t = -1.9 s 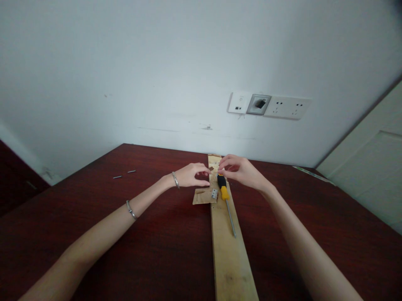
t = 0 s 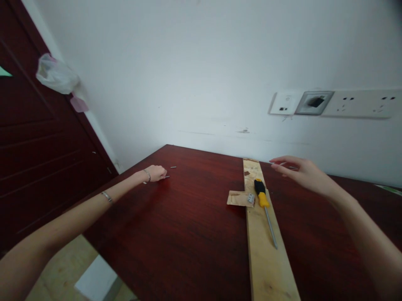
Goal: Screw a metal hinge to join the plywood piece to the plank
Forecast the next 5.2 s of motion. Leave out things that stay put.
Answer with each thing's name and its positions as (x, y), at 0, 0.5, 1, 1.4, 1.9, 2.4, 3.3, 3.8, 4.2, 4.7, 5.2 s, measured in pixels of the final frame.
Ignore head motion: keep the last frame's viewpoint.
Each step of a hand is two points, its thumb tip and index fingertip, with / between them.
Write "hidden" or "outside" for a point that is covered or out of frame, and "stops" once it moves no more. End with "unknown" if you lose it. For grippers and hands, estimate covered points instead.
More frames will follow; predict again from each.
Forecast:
yellow and black screwdriver: (264, 205) (264, 205) (264, 205) (264, 205) (271, 197) (302, 156) (280, 160) (278, 161) (279, 161) (280, 160) (278, 164)
small plywood piece: (239, 199) (239, 199) (239, 199) (239, 199) (241, 199) (241, 195) (240, 192) (239, 192) (240, 191) (240, 190) (242, 194)
left hand: (164, 177)/(161, 179) (163, 177)/(161, 180) (182, 164)/(183, 160) (233, 204)/(243, 181) (240, 210)/(246, 190) (239, 205)/(245, 187) (238, 201)/(245, 182) (238, 201)/(245, 182) (239, 200)/(242, 185) (240, 201)/(242, 185) (239, 204)/(243, 186)
right hand: (272, 166)/(269, 165) (273, 167)/(271, 168) (270, 178)/(266, 174) (258, 193)/(259, 177) (263, 183)/(262, 169) (302, 155)/(335, 123) (281, 162)/(302, 133) (277, 164)/(297, 134) (279, 164)/(300, 133) (279, 165)/(302, 130) (276, 158)/(291, 133)

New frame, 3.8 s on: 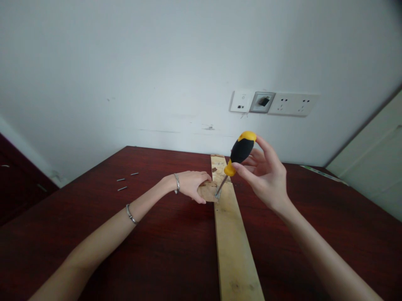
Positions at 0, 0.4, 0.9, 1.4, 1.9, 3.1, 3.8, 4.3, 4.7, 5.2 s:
right hand: (235, 166)/(250, 134) (237, 166)/(253, 133) (237, 167)/(254, 130) (234, 160)/(245, 132) (230, 151)/(233, 122) (232, 152)/(231, 126) (231, 153)/(232, 131) (232, 154)/(233, 126) stops

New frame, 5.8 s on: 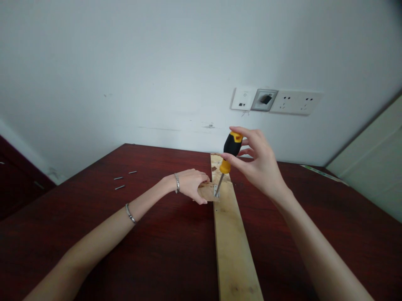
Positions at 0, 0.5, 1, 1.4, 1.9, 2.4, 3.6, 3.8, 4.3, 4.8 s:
yellow and black screwdriver: (228, 161) (228, 161) (230, 159) (242, 158) (232, 195) (232, 204) stops
small plywood piece: (207, 192) (207, 192) (207, 192) (204, 187) (201, 182) (201, 182) (204, 184) (204, 184) (204, 189) (174, 187)
metal hinge: (216, 191) (216, 192) (217, 192) (214, 187) (211, 181) (212, 181) (216, 184) stops
left hand: (206, 204)/(208, 186) (206, 204)/(207, 187) (205, 205)/(209, 185) (202, 199)/(207, 179) (200, 194)/(204, 175) (201, 195)/(204, 176) (202, 196)/(208, 175) (203, 197)/(209, 175) (203, 200)/(210, 177) (174, 197)/(181, 176)
right hand: (228, 156)/(230, 130) (225, 156)/(230, 128) (230, 153)/(239, 122) (241, 145)/(255, 119) (225, 178)/(226, 171) (220, 184)/(223, 175) (217, 178)/(219, 184) (217, 179)/(218, 182) (217, 177)/(220, 180) (213, 175)/(215, 180)

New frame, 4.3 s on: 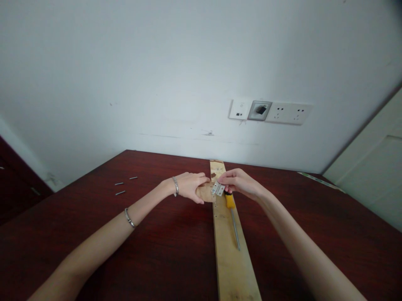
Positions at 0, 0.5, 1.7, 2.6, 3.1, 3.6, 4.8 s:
small plywood piece: (205, 193) (177, 190) (107, 218) stops
metal hinge: (218, 189) (217, 189) (213, 189) (221, 196) (219, 197) (222, 196) (200, 192)
silver screw: (213, 193) (212, 194) (207, 194) (216, 199) (215, 197) (217, 197) (200, 177)
left hand: (203, 206)/(210, 183) (175, 202)/(182, 181) (183, 193)/(186, 187) (217, 202)/(217, 200) (217, 204)/(216, 194) (219, 202)/(218, 195) (200, 177)/(199, 178)
right hand: (216, 182)/(219, 186) (213, 180)/(215, 185) (209, 181)/(211, 184) (217, 187)/(220, 191) (216, 188)/(219, 191) (218, 187)/(220, 191) (197, 185)/(201, 189)

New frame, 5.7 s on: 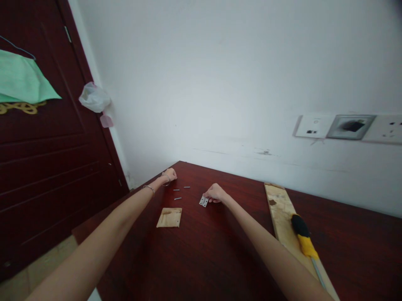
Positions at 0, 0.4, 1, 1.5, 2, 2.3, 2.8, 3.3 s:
yellow and black screwdriver: (310, 253) (310, 253) (310, 253) (310, 253) (310, 253) (311, 257) (259, 251) (147, 257)
left hand: (176, 179)/(176, 179) (178, 179)/(178, 179) (191, 179)/(192, 179) (187, 179)/(191, 176) (178, 190)/(181, 189) (176, 189)/(177, 189) (179, 183)/(177, 181) (166, 171)/(167, 171)
right hand: (204, 196)/(205, 199) (202, 197)/(203, 198) (204, 197)/(204, 197) (272, 196)/(267, 197) (296, 223)/(301, 221) (292, 228)/(294, 219) (240, 227)/(230, 209) (133, 256)/(139, 241)

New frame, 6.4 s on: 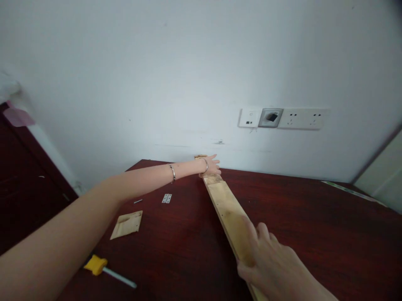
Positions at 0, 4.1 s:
long wooden plank: (231, 214) (159, 172)
left hand: (204, 173)/(213, 175) (205, 185)/(193, 179)
right hand: (245, 259)/(241, 229) (246, 192)/(245, 189)

